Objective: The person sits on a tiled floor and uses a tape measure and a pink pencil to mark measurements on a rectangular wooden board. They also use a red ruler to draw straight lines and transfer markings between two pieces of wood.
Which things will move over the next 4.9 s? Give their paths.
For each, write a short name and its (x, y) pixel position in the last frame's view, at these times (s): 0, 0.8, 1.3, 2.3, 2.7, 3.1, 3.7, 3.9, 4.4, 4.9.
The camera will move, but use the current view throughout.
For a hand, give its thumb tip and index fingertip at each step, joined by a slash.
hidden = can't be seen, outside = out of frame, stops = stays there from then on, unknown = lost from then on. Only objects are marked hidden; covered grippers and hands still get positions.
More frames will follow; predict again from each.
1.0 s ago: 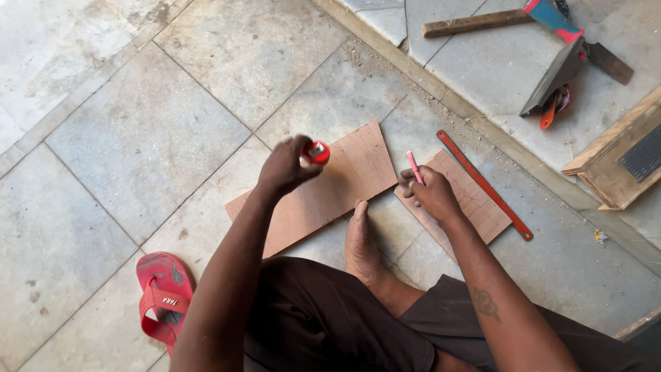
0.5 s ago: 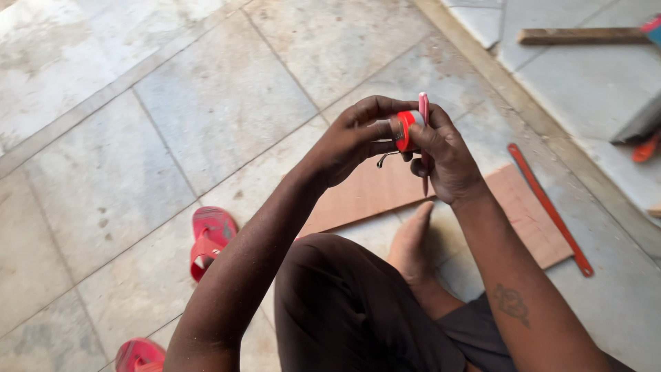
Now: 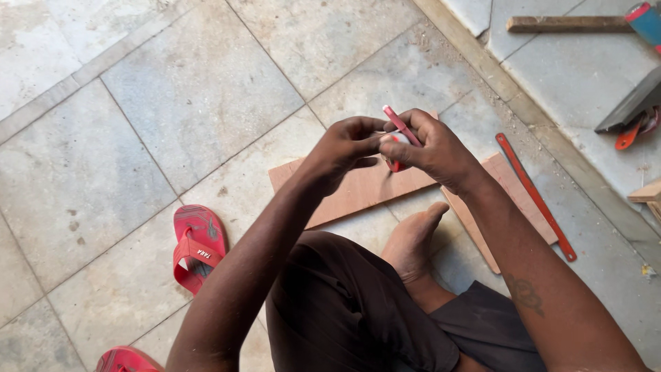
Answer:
red and silver tape measure: (395, 151) (435, 182) (423, 182) (474, 185) (471, 189) (475, 185) stops
pink pencil: (406, 130) (450, 170) (444, 172) (499, 178) stops
long plywood board: (356, 184) (356, 184) (356, 184) (366, 164) (374, 164) stops
left hand: (383, 137)/(388, 127) (283, 222)/(279, 227) (282, 218)/(276, 221) (288, 199)/(277, 198) (464, 232)/(445, 203) (479, 237)/(467, 197) (479, 235)/(469, 207) (480, 232)/(471, 209) (478, 226)/(470, 207) (475, 227)/(471, 207)
right hand: (384, 144)/(389, 131) (422, 183)/(426, 171) (412, 186)/(426, 180) (460, 186)/(477, 179) (456, 188)/(475, 178) (461, 187)/(480, 175) stops

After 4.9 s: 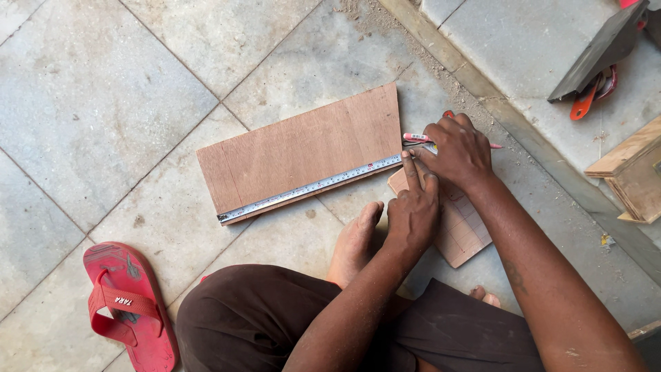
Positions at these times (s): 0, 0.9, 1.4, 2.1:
right hand: (416, 155)/(431, 139) (434, 136)/(433, 133) (432, 145)/(426, 149) (432, 146)/(427, 151)

